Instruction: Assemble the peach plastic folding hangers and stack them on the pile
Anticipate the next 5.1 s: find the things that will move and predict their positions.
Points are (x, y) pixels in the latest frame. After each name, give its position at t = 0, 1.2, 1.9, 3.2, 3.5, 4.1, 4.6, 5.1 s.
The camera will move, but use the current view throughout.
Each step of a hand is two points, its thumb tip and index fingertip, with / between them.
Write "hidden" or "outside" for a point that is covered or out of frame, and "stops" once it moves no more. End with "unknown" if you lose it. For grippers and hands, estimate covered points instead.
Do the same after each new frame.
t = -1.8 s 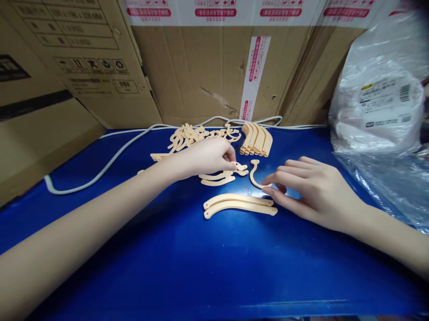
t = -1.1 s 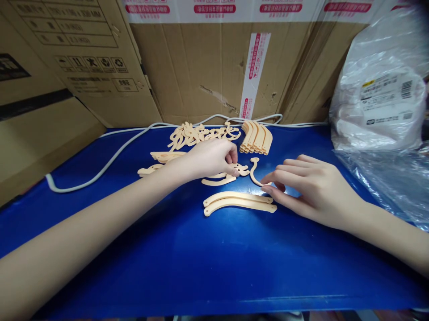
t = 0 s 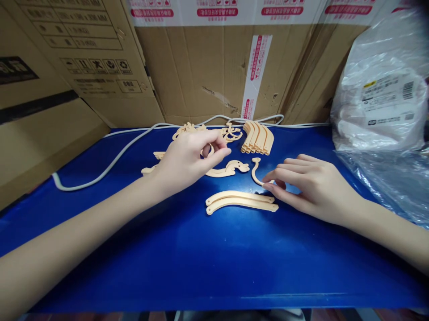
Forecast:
peach plastic hanger hook: (253, 175) (254, 178) (255, 180) (274, 154) (275, 154) (256, 158) stops
peach curved hanger arm: (241, 202) (239, 205) (240, 207) (189, 176) (201, 193) (211, 185) (213, 189) (206, 184)
left hand: (227, 150)/(223, 155) (229, 213)/(231, 205) (228, 212)/(230, 206) (201, 149)/(204, 162) (224, 174)/(218, 187) (221, 185)/(221, 184) (216, 191)/(222, 186) (208, 189)/(205, 192)
right hand: (268, 186)/(267, 187) (263, 171)/(253, 163) (263, 171)/(253, 167) (268, 166)/(268, 169) (265, 168)/(266, 174) (247, 171)/(251, 169) (248, 174)/(248, 166) (249, 173)/(249, 164)

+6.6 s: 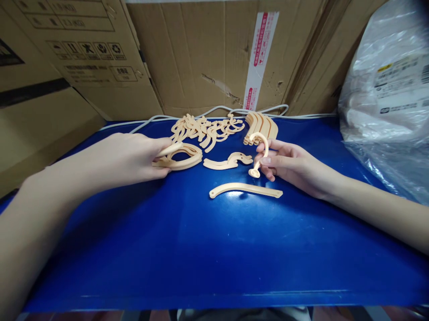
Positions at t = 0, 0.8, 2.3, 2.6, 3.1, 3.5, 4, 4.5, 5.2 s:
peach curved hanger arm: (164, 152) hidden (231, 179) (232, 181) (234, 182) (233, 182) (230, 177) (230, 177) (232, 181)
right hand: (258, 162)/(258, 152) (257, 162)/(255, 151) (258, 161)/(248, 137) (256, 163)/(246, 139) (255, 166)/(249, 144) (254, 165)/(251, 142) (258, 158)/(255, 127) (258, 160)/(251, 132) (258, 166)/(246, 138)

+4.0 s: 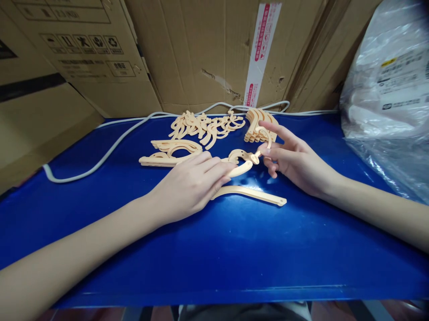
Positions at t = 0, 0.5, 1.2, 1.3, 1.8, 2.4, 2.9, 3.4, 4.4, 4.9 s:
peach plastic hanger hook: (269, 141) (266, 141) (263, 147) (262, 148) (265, 147) (268, 147) (267, 148) (265, 155) (263, 150) (260, 151)
peach curved hanger arm: (232, 173) (232, 173) (234, 177) (234, 177) (231, 177) (233, 174) (228, 175) (174, 172) (220, 179) (220, 181)
left hand: (229, 180)/(236, 168) (229, 180)/(234, 169) (228, 182)/(232, 179) (228, 182)/(232, 179) (225, 178)/(227, 176) (223, 176)/(227, 177) (231, 178)/(230, 175) (229, 185)/(228, 190) (228, 183)/(225, 180) (232, 185)/(229, 178)
right hand: (261, 154)/(257, 123) (260, 156)/(253, 127) (260, 162)/(248, 134) (260, 162)/(248, 135) (256, 164)/(250, 134) (259, 160)/(249, 135) (254, 164)/(250, 137) (248, 177)/(248, 145) (255, 165)/(246, 137) (252, 166)/(243, 139)

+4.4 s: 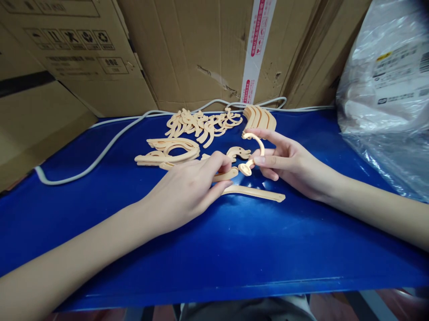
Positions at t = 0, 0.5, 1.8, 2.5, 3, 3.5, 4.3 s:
peach plastic hanger hook: (261, 146) (257, 148) (265, 147) (266, 149) (261, 152) (260, 151) (227, 138)
peach curved hanger arm: (218, 177) (218, 179) (225, 184) (220, 185) (222, 185) (208, 182) (193, 193)
peach curved hanger arm: (249, 191) (249, 191) (249, 191) (249, 191) (249, 191) (249, 191) (235, 186)
left hand: (226, 181)/(223, 178) (230, 182)/(227, 176) (232, 187)/(237, 176) (232, 184)/(224, 184) (230, 185)/(224, 184) (233, 179)/(228, 182) (222, 169)/(220, 173)
right hand: (253, 162)/(244, 134) (250, 163)/(240, 136) (252, 167)/(246, 137) (250, 168)/(241, 138) (249, 170)/(240, 140) (244, 174)/(242, 135) (241, 186)/(238, 185)

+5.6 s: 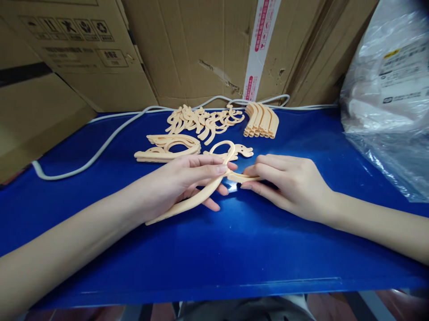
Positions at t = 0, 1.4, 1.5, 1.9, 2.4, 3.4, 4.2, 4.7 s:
peach plastic hanger hook: (232, 148) (235, 147) (236, 149) (246, 155) (231, 147) (250, 151) (267, 135) (265, 141)
peach curved hanger arm: (191, 202) (195, 202) (197, 201) (214, 189) (210, 179) (228, 193) (256, 180) (264, 173)
peach curved hanger arm: (249, 179) (245, 182) (247, 184) (259, 183) (241, 153) (261, 149) (265, 123) (267, 135)
left hand: (232, 169)/(238, 169) (231, 176)/(240, 177) (232, 178)/(239, 181) (241, 190)/(228, 199) (235, 183)/(217, 192) (241, 205)/(237, 201) (233, 184)/(234, 180) (239, 173)/(239, 171)
right hand: (246, 184)/(248, 182) (248, 188)/(248, 186) (249, 189)/(248, 187) (248, 189)/(254, 184) (255, 176)/(255, 175) (258, 160)/(261, 170) (280, 150)/(278, 147) (280, 146)/(280, 148)

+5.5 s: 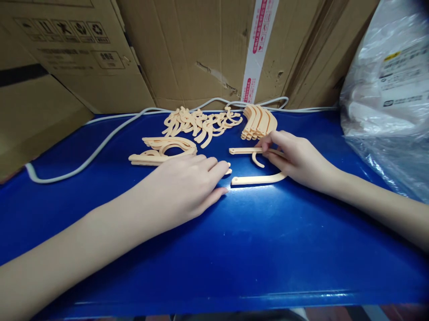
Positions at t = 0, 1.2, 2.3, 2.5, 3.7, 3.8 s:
peach curved hanger arm: (260, 180) (243, 189) (244, 185) (244, 184) (251, 184) (251, 184)
small peach hanger connector pieces: (227, 169) (219, 180) (210, 166) (213, 170) (219, 183) (218, 183)
left hand: (224, 186)/(219, 178) (203, 182)/(201, 192) (218, 172)/(208, 161) (220, 174)/(206, 173) (225, 190)/(207, 193) (225, 189)/(207, 193)
right hand: (268, 155)/(266, 155) (246, 196)/(244, 183) (248, 191)/(246, 180) (249, 192)/(246, 181) (252, 191)/(255, 185) (251, 191)/(255, 185)

